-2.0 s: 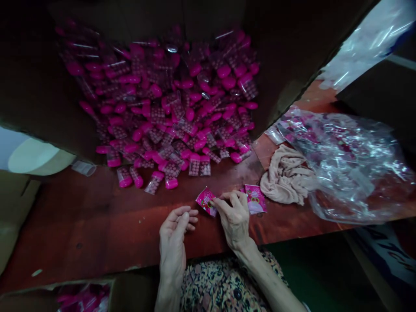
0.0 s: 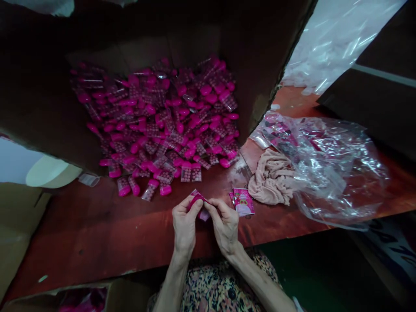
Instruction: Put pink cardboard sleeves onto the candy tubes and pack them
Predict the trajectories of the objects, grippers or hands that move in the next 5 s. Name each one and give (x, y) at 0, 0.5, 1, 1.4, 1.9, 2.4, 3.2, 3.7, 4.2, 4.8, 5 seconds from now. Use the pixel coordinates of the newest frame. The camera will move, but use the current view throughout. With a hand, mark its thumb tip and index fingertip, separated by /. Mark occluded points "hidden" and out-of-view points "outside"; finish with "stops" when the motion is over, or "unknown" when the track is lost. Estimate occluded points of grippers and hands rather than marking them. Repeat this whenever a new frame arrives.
pink printed sleeve: (197, 199) (195, 196) (192, 194) (182, 192) (167, 188) (172, 185) (178, 178) stops
clear candy tube with pink cap: (196, 172) (196, 172) (196, 172) (196, 172) (199, 181) (194, 190) (195, 194) (196, 196) (194, 192) stops
left hand: (201, 200)/(202, 197) (198, 193)/(195, 195) (193, 183)/(191, 189) (180, 186)/(176, 187) (162, 182)/(158, 179) (167, 183)/(168, 179) (180, 178)/(176, 179) (182, 179)/(182, 181) (181, 181)/(186, 182) (183, 182)/(190, 183) (185, 181)/(191, 181)
right hand: (207, 203)/(204, 204) (201, 198)/(200, 210) (199, 191)/(197, 199) (195, 179)/(193, 187) (196, 185)/(198, 178) (192, 196)/(194, 185) (197, 196)/(195, 184) (201, 198)/(199, 186) (199, 197)/(190, 180) stops

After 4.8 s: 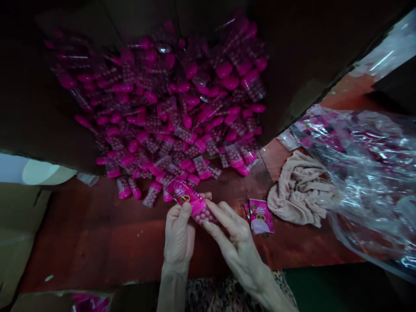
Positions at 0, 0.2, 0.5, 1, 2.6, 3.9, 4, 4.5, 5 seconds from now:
pink printed sleeve: (183, 193) (183, 193) (188, 191) (191, 195) (183, 202) (183, 206) (184, 205) (189, 207) (191, 206)
clear candy tube with pink cap: (203, 212) (201, 211) (204, 209) (205, 212) (194, 225) (197, 221) (197, 217) (201, 217) (197, 214)
left hand: (190, 201)/(198, 201) (193, 199)/(199, 197) (200, 199)/(206, 199) (199, 205)/(207, 201) (183, 214)/(198, 201) unknown
right hand: (208, 221)/(202, 200) (207, 219)/(199, 199) (209, 218)/(204, 200) (208, 220)/(203, 210) (199, 226)/(195, 232) (200, 226)/(194, 228) (200, 225)/(195, 224) (204, 224)/(196, 223) (197, 225)/(196, 229)

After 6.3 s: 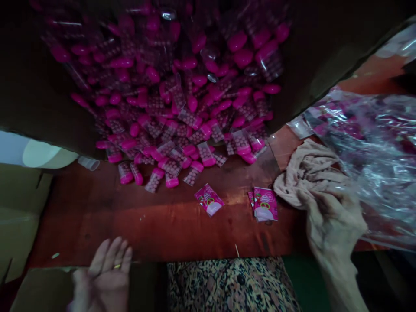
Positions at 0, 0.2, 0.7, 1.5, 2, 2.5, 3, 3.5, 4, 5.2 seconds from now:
pink printed sleeve: (209, 199) (209, 199) (207, 200) (204, 209) (215, 198) (196, 200) (177, 195) (173, 192) (175, 191) (186, 182)
clear candy tube with pink cap: (206, 154) (206, 154) (206, 154) (206, 154) (206, 154) (206, 154) (206, 154) (212, 180) hidden (205, 207)
left hand: (81, 268)/(105, 246) (159, 224)/(164, 217) (175, 217)/(178, 214) (198, 203)/(196, 207) (197, 199)/(198, 194) (201, 194)/(199, 197) (172, 185)/(170, 190) (167, 182)/(167, 185) (169, 183)/(171, 188) (193, 182)/(198, 187)
right hand: (304, 192)/(308, 193) (269, 197)/(273, 188) (218, 203)/(213, 204) (218, 202)/(212, 206) (221, 197)/(220, 201) (207, 202)/(205, 220) (214, 158)/(201, 148) (209, 188)/(205, 177) unknown

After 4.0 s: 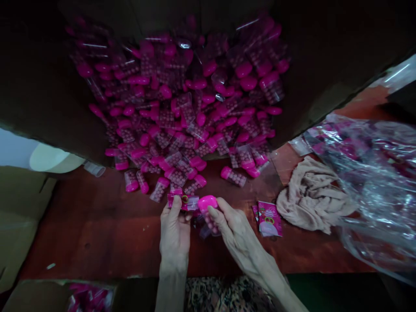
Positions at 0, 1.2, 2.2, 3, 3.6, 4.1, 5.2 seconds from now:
pink printed sleeve: (183, 202) (195, 194) (203, 196) (206, 197) (205, 195) (199, 193) (199, 202)
clear candy tube with pink cap: hidden (211, 219) (215, 218) (218, 224) (216, 220) (207, 215) (204, 213)
left hand: (178, 194)/(179, 198) (202, 194)/(205, 199) (208, 201)/(213, 212) (213, 209)/(219, 214) (212, 208)/(217, 211) (202, 202)/(208, 206) (197, 205)/(206, 205)

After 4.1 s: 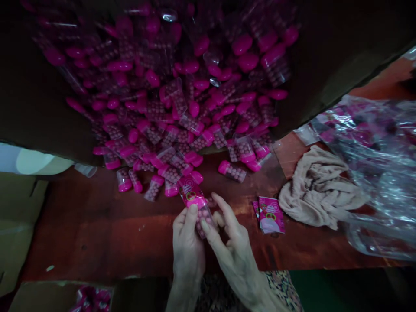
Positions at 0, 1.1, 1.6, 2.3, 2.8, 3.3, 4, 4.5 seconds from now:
pink printed sleeve: (192, 194) (193, 203) (192, 212) hidden hidden hidden hidden hidden
pink printed sleeve: (192, 221) (192, 221) (192, 221) (192, 221) (185, 232) (191, 234) (180, 223) (163, 213)
clear candy tube with pink cap: (202, 217) (199, 214) (193, 213) hidden hidden hidden hidden hidden
left hand: (196, 204)/(203, 206) (191, 206)/(202, 205) (189, 212)/(199, 212) (151, 234)/(158, 227) (176, 229)/(182, 226) (193, 222)/(194, 222) (179, 212)/(177, 211) (167, 203)/(168, 204)
right hand: (206, 219)/(210, 194) (201, 221)/(209, 186) (209, 219)/(216, 187) (258, 212)/(260, 202) (201, 227)/(197, 228) (200, 226)/(199, 239) (193, 217)/(191, 226) (184, 202)/(179, 201)

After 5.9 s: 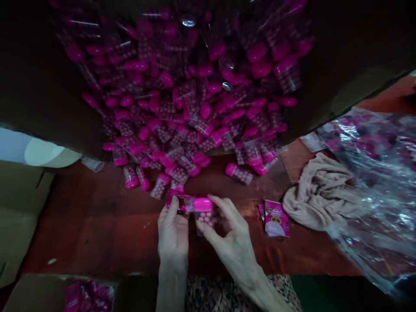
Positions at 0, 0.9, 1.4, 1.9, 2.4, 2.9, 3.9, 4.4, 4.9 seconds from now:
pink printed sleeve: (181, 202) (185, 199) (186, 198) (192, 192) (197, 191) (200, 196) (204, 204) (116, 243) hidden
clear candy tube with pink cap: (204, 215) (207, 215) (209, 212) (211, 213) (214, 215) (215, 215) (211, 209) (118, 245) hidden
left hand: (177, 194)/(177, 194) (182, 194)/(181, 194) (191, 194)/(189, 194) (201, 197)/(194, 192) (204, 200)/(207, 201) (209, 206)/(212, 206) (215, 210)/(218, 213) (118, 250)/(134, 248) (125, 246)/(137, 244)
right hand: (203, 221)/(206, 197) (210, 219)/(204, 200) (209, 218)/(211, 202) (213, 212)/(207, 201) (210, 218)/(211, 207) (215, 219)/(212, 208) (211, 219)/(221, 229) (293, 212)/(295, 202) (321, 223)/(328, 214)

